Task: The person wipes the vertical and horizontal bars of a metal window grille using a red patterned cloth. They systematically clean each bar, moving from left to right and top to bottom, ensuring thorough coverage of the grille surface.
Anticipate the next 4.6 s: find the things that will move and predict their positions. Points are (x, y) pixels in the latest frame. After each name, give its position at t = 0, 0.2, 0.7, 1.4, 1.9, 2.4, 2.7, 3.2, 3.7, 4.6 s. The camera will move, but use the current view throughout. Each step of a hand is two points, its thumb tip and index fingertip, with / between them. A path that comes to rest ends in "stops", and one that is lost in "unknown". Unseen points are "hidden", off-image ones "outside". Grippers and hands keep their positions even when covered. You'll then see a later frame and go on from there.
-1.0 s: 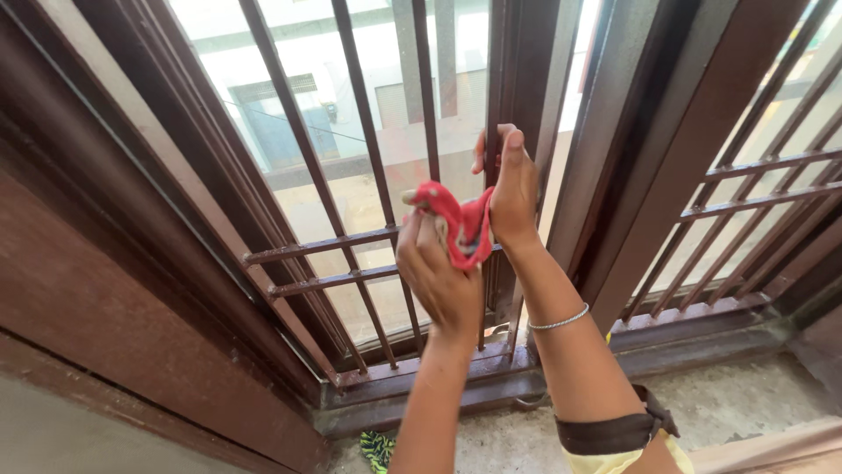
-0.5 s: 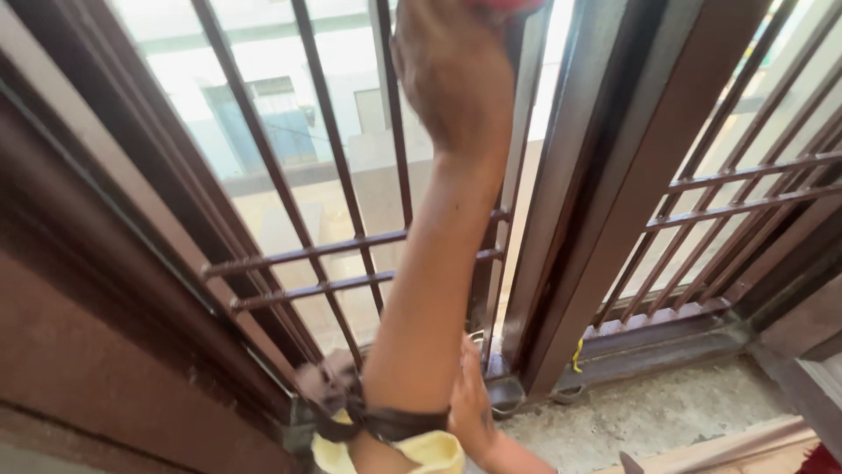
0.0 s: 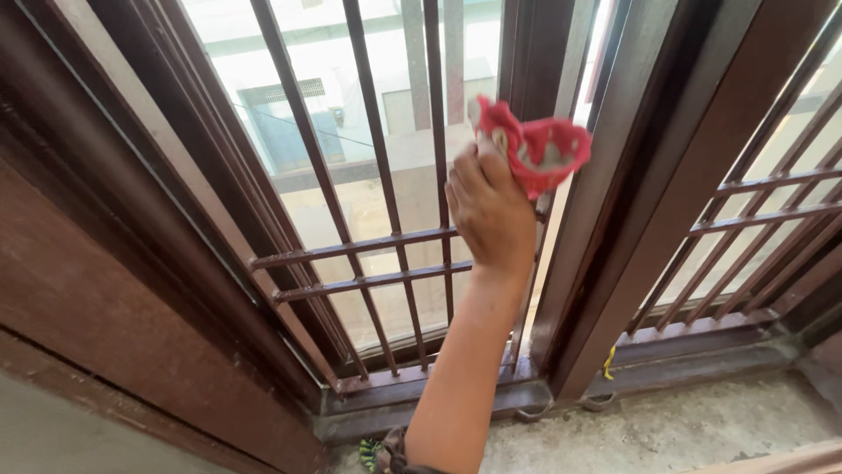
red patterned cloth: (533, 147) (507, 196) (211, 75) (271, 153) (295, 267) (337, 31) (331, 38) (342, 197) (385, 77) (379, 236)
left hand: (499, 155)/(486, 143) (485, 205)/(473, 181) (219, 81)/(103, 82) (281, 164)/(204, 136) (316, 277)/(252, 245) (297, 4)/outside (301, 22)/(250, 8) (344, 209)/(307, 192) (351, 98)/(290, 57) (413, 228)/(339, 199)
right hand: (453, 404)/(452, 379) (441, 458)/(435, 435) (372, 159)/(425, 61) (366, 141)/(416, 60) (409, 142)/(403, 98) (420, 140)/(444, 88) (422, 140)/(445, 88) (415, 144)/(437, 89) (423, 153)/(441, 105) (446, 212)/(460, 153)

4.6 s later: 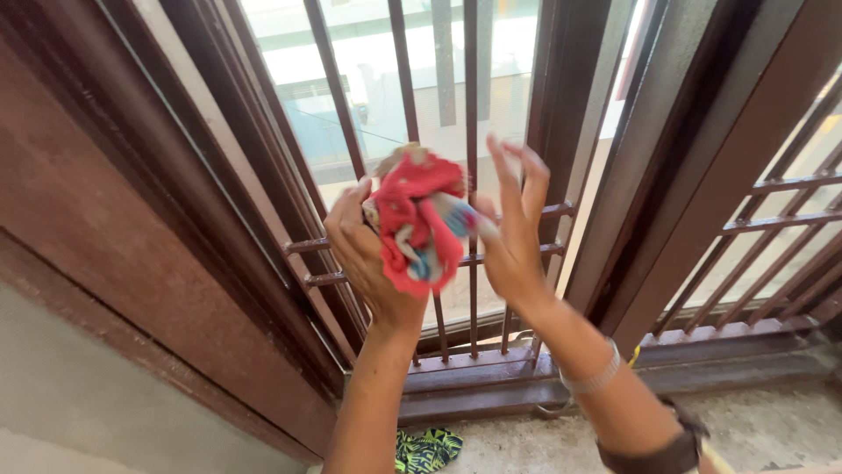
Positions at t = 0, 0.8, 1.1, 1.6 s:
red patterned cloth: (418, 217) (471, 39) (473, 47) (464, 156)
left hand: (449, 211)/(384, 180) (348, 106)/(312, 89) (343, 84)/(357, 97) (336, 83)/(353, 92)
right hand: (482, 196)/(496, 139) outside (449, 2)/(466, 28) (448, 131)/(464, 132)

